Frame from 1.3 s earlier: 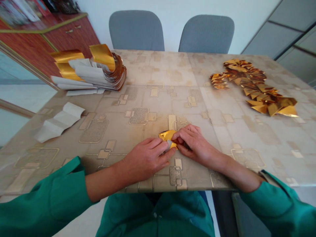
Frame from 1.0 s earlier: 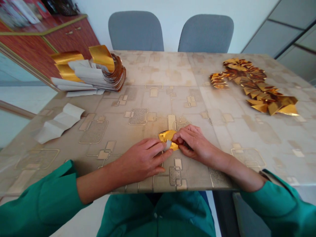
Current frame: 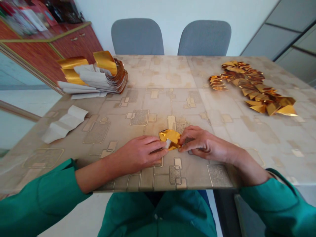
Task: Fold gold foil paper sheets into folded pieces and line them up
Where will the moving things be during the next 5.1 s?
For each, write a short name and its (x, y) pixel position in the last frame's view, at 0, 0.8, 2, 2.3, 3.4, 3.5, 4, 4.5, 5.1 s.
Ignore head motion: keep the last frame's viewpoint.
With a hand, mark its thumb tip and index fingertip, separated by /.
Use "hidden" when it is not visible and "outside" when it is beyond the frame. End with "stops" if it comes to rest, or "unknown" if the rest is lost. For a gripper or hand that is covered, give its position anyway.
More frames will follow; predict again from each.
small folded gold foil piece: (170, 139) (170, 132) (174, 136) (174, 135) (174, 134) (175, 134) (175, 134) (173, 136) (172, 133)
left hand: (162, 161)/(166, 152) (174, 147)/(170, 144) (172, 164)/(175, 151) (171, 164)/(175, 152) (174, 162)/(179, 149) (174, 161)/(179, 150) (174, 162)/(179, 149) (171, 153)/(172, 150) (167, 146)/(168, 144)
right hand: (188, 149)/(179, 154) (177, 143)/(173, 144) (181, 146)/(180, 146) (178, 142)/(182, 143) (177, 140)/(185, 136) (179, 138)/(186, 133) (179, 139)/(183, 131) (184, 136)/(180, 136) (179, 142)/(177, 144)

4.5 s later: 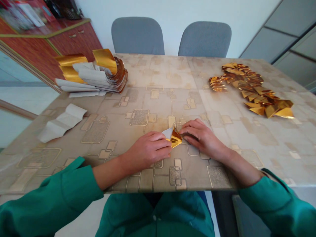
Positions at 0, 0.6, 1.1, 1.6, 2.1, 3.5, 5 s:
small folded gold foil piece: (173, 136) (172, 134) (171, 134) (170, 133) stops
left hand: (171, 154)/(171, 150) (167, 147)/(168, 145) (167, 147)/(170, 144) (164, 141)/(165, 140) (166, 141)/(165, 140) (160, 134)/(161, 136) (162, 141)/(170, 136)
right hand: (184, 137)/(180, 136) (179, 143)/(177, 144) (178, 138)/(179, 138) (178, 138)/(175, 137) (175, 138)/(175, 139) (175, 131)/(173, 132) (174, 131)/(171, 130)

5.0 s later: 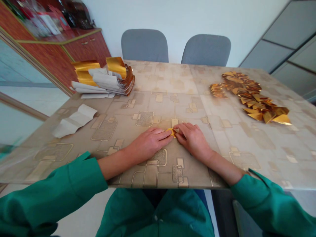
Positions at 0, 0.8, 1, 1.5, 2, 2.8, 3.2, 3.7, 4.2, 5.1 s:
small folded gold foil piece: (172, 132) (169, 133) (170, 134) (171, 133) (169, 134) stops
left hand: (165, 141)/(173, 137) (161, 141)/(166, 139) (165, 138)/(165, 138) (156, 140)/(170, 138) (150, 143)/(163, 141) (154, 145)/(162, 141) (152, 146)/(158, 143) (157, 142)/(156, 141) (160, 136)/(160, 137) (158, 134)/(164, 132)
right hand: (176, 133)/(174, 131) (174, 132)/(173, 132) (173, 133)/(173, 133) (172, 134)/(173, 132) (176, 136)/(176, 135) (170, 135)/(171, 135) (172, 134)/(170, 135) (173, 135)/(172, 138) (173, 134)/(171, 136) (173, 135)/(169, 131)

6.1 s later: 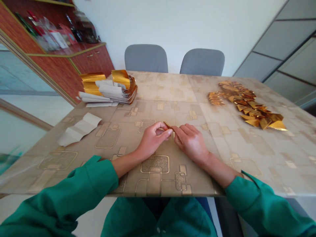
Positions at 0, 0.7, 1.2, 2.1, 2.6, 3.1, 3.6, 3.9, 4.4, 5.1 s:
small folded gold foil piece: (169, 128) (173, 129) (173, 132) (171, 135) (171, 136) (172, 136) stops
left hand: (172, 131)/(167, 133) (174, 133)/(168, 135) (172, 138)/(168, 132) (169, 138)/(168, 136) (168, 138)/(168, 138) (167, 139)/(168, 137) (165, 137)/(168, 136) (167, 138)/(170, 138) (167, 138)/(171, 136) (169, 136)/(173, 131)
right hand: (177, 132)/(174, 133) (173, 135)/(169, 126) (175, 136)/(171, 132) (176, 137)/(174, 134) (174, 138)/(172, 133) (177, 137)/(174, 134) (176, 138)/(174, 136) (175, 138)/(175, 136) (176, 136)/(176, 135) (179, 134)/(177, 133)

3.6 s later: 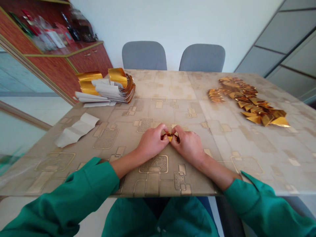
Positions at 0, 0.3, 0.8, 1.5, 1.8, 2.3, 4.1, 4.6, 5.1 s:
small folded gold foil piece: (170, 136) (171, 136) (171, 135) (171, 134) (189, 122) (226, 102) (221, 101) (218, 102) (218, 102)
left hand: (164, 137)/(167, 135) (166, 137)/(169, 137) (166, 137)/(170, 135) (168, 135)/(172, 130) (173, 136)/(174, 124) (171, 136)/(174, 129) (169, 138)/(176, 135) (140, 112)/(147, 111) (95, 109)/(91, 112)
right hand: (176, 137)/(173, 135) (174, 136)/(174, 135) (175, 135)/(175, 134) (178, 133)/(176, 132) (196, 119)/(196, 120) (226, 106)/(226, 105) (223, 103)/(224, 102) unknown

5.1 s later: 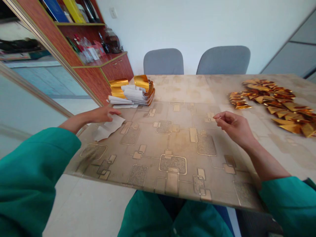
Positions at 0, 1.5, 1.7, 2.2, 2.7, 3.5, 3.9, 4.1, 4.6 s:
creased gold foil sheet with white backing: (110, 127) (191, 140) (192, 140) (193, 138) (193, 138) (192, 139) (192, 138) (192, 137) (190, 135)
left hand: (123, 110)/(120, 113) (176, 143)/(179, 142) (176, 141)/(183, 137) (186, 145)/(193, 129) (190, 164)/(193, 149) (190, 164)/(195, 149) (189, 165)/(195, 147) (189, 163)/(195, 146) (185, 146)/(187, 143)
right hand: (216, 120)/(215, 120) (194, 144)/(196, 147) (196, 144)/(197, 147) (198, 139)/(192, 131) (196, 136)/(193, 127) (197, 134)/(196, 127) (201, 133)/(199, 132) (201, 134)/(198, 135) (200, 136)/(199, 135)

